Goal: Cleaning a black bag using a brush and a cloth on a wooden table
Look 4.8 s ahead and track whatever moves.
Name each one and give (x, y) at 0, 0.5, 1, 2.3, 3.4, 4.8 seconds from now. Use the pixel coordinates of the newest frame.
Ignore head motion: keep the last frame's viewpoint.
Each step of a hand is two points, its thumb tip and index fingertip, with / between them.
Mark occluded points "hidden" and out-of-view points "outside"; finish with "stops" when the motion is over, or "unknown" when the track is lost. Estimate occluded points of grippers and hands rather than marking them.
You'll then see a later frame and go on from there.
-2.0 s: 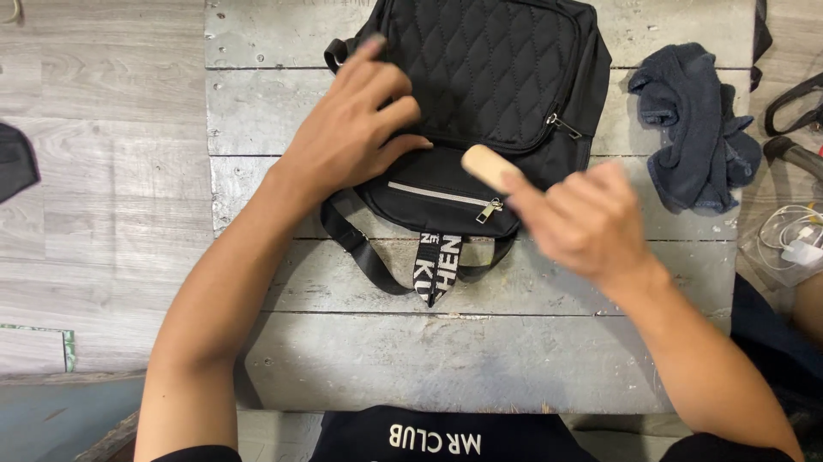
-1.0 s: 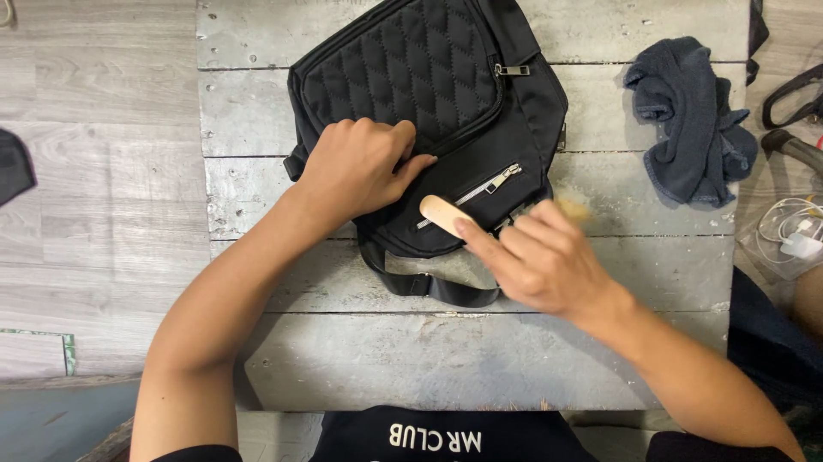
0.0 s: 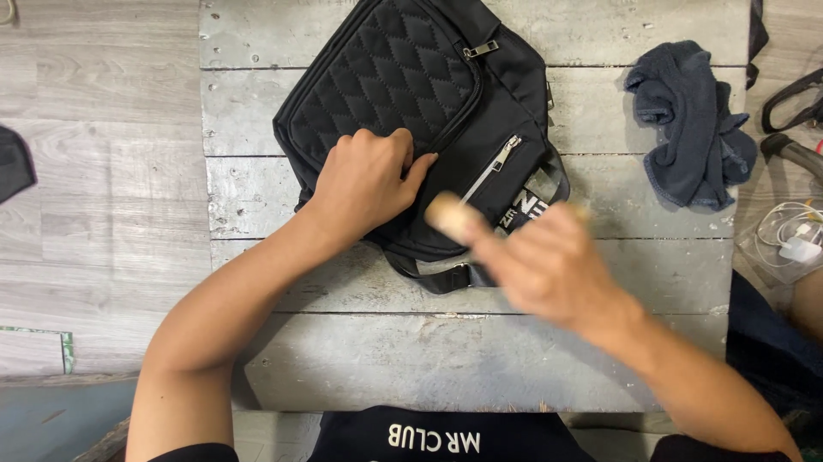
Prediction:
black quilted backpack: (422, 124) (429, 124) (444, 131) (446, 136) stops
wooden brush: (468, 228) (467, 220) (507, 167) (487, 217) (467, 243) (512, 178)
left hand: (423, 157)/(397, 166) (419, 140)/(397, 139) (399, 100)/(391, 40) (402, 105)/(390, 44) (409, 107)/(390, 48) (409, 107)/(392, 46)
right hand: (490, 243)/(466, 227) (490, 235)/(470, 217) (510, 186)/(507, 159) (509, 229)/(495, 213) (485, 254)/(460, 238) (525, 194)/(509, 170)

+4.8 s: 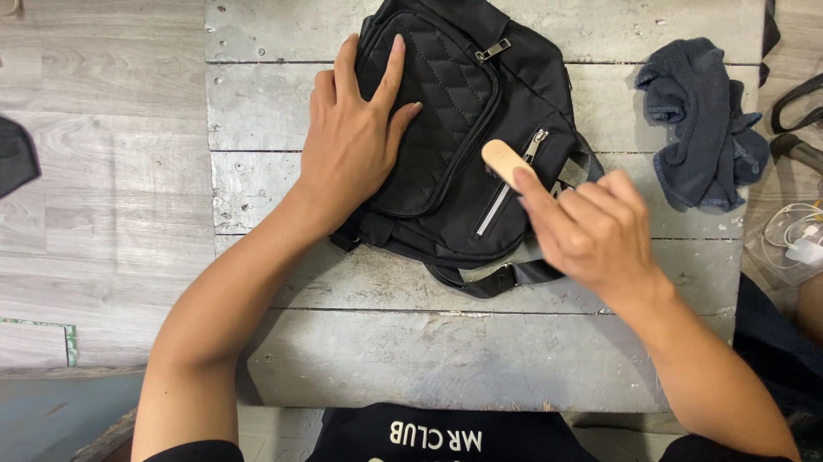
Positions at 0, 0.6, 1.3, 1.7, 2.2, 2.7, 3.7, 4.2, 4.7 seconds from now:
wooden brush: (519, 176) (512, 180) (516, 165) (516, 168) (491, 208) (518, 160) (499, 203) (493, 219) (519, 179)
right hand: (532, 192)/(516, 167) (527, 197)/(509, 179) (528, 178)/(513, 154) (527, 183)/(512, 157) (511, 222)/(490, 205) (528, 184)/(527, 141) (515, 214)/(501, 187) (510, 232)/(495, 205) (535, 193)/(532, 167)

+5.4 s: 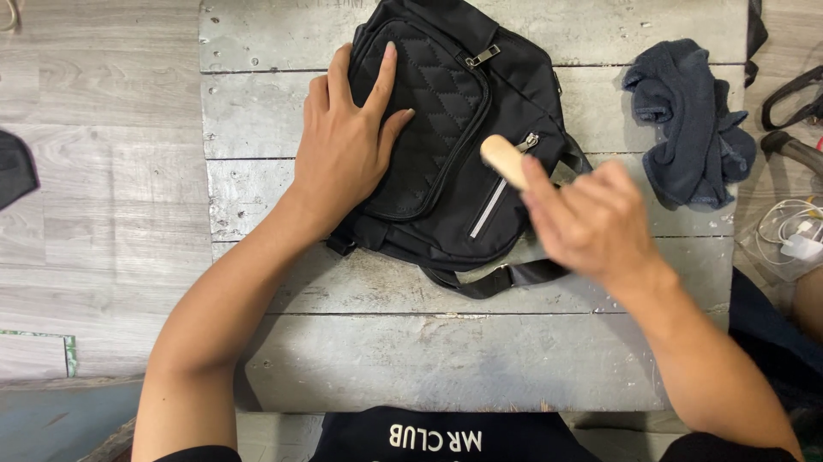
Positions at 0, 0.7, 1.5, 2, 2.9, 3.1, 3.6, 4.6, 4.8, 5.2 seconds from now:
wooden brush: (521, 173) (469, 136) (408, 91) (414, 103) (417, 101) stops
dark blue cloth: (688, 123) (688, 123) (573, 102) (482, 208) (483, 220) (467, 223) (474, 221) (510, 211) (508, 207) (505, 197)
left hand: (407, 109)/(392, 48) (472, 321)/(515, 238) (415, 105)/(383, 105) (420, 112)/(388, 109) (423, 113)/(391, 113) stops
right hand: (529, 185)/(525, 159) (485, 268)/(491, 257) (600, 117)/(588, 85) (517, 202)/(450, 199) (524, 215)/(459, 208) (499, 230)/(449, 218) (516, 224)/(455, 217) (539, 229)/(492, 210) (547, 207)/(498, 191) (549, 200)/(506, 186)

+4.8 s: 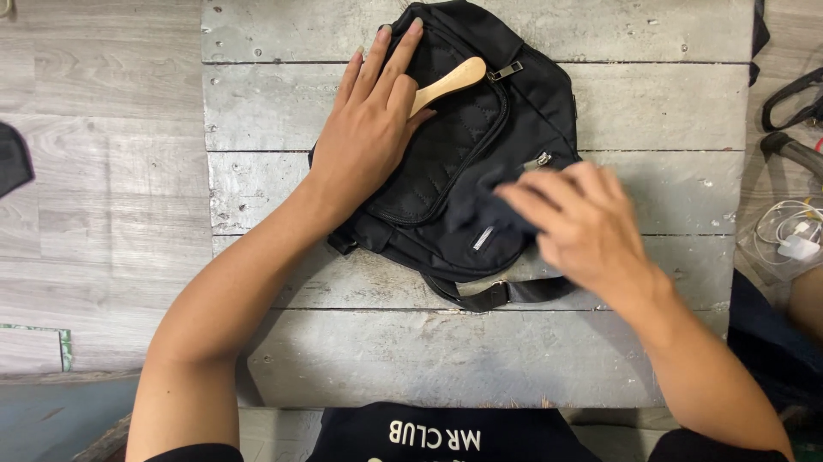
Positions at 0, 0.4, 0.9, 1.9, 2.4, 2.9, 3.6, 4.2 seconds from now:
wooden brush: (428, 92) (429, 94) (430, 93) (430, 93) (431, 93) (433, 93) (451, 99) (535, 159)
dark blue cloth: (514, 203) (511, 193) (502, 214) (453, 255) (422, 256) (426, 254) (664, 102) (657, 130)
left hand: (434, 108)/(401, 107) (434, 108)/(401, 110) (435, 108)/(402, 108) (431, 106)/(402, 112) (432, 106)/(403, 112) (433, 107)/(404, 110) (452, 113)/(425, 103) (485, 221)/(491, 124)
right hand: (553, 204)/(504, 187) (555, 197)/(512, 182) (545, 229)/(498, 206) (451, 274)/(452, 228) (433, 291)/(415, 236) (440, 288)/(418, 237) (670, 118)/(701, 111) (549, 187)/(552, 152)

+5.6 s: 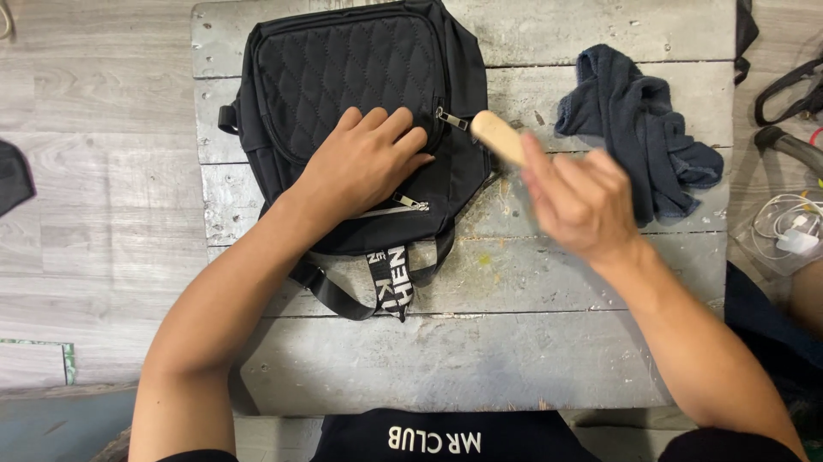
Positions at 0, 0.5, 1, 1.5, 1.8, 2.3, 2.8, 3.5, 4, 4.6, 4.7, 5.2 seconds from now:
black quilted backpack: (368, 128) (367, 129) (364, 129) (365, 128) (383, 159) (387, 159) (384, 165) (378, 168) (377, 163) stops
wooden brush: (517, 150) (460, 236) (511, 151) (460, 242) (506, 163) (497, 196) (535, 138) (519, 150) (466, 247) (449, 275) (477, 218) (568, 150)
left hand: (429, 156)/(411, 144) (423, 158)/(412, 143) (423, 160)/(408, 146) (411, 159)/(400, 146) (420, 211)/(416, 202) (446, 209)/(423, 201) (431, 207)/(391, 206) (421, 206)/(378, 209) (417, 194)/(375, 200) (415, 189)/(374, 199) (415, 189)/(373, 199) (422, 192)/(386, 194)
right hand: (527, 176)/(516, 143) (477, 248)/(458, 223) (523, 175)/(509, 140) (480, 247)/(455, 226) (532, 181)/(514, 146) (521, 197)/(499, 175) (542, 156)/(535, 118) (534, 176)/(527, 143) (489, 249)/(465, 228) (469, 277)/(446, 257) (496, 222)/(478, 200) (572, 169)/(580, 127)

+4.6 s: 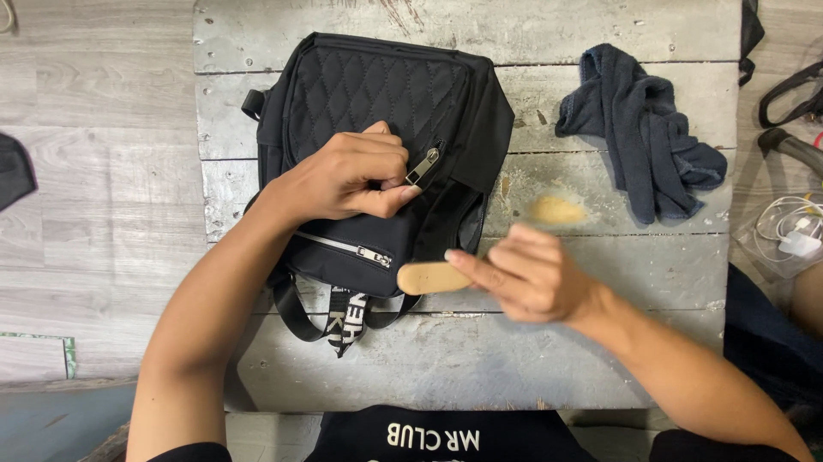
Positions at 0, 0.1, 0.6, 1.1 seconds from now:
wooden brush: (453, 276) (481, 219) (574, 152) (542, 158)
left hand: (420, 190)/(379, 199) (420, 190)/(378, 199) (426, 192)/(391, 194) (429, 275)/(412, 267)
right hand: (472, 278)/(450, 258) (501, 224)/(483, 201) (578, 171)/(587, 129) (532, 172)/(560, 126)

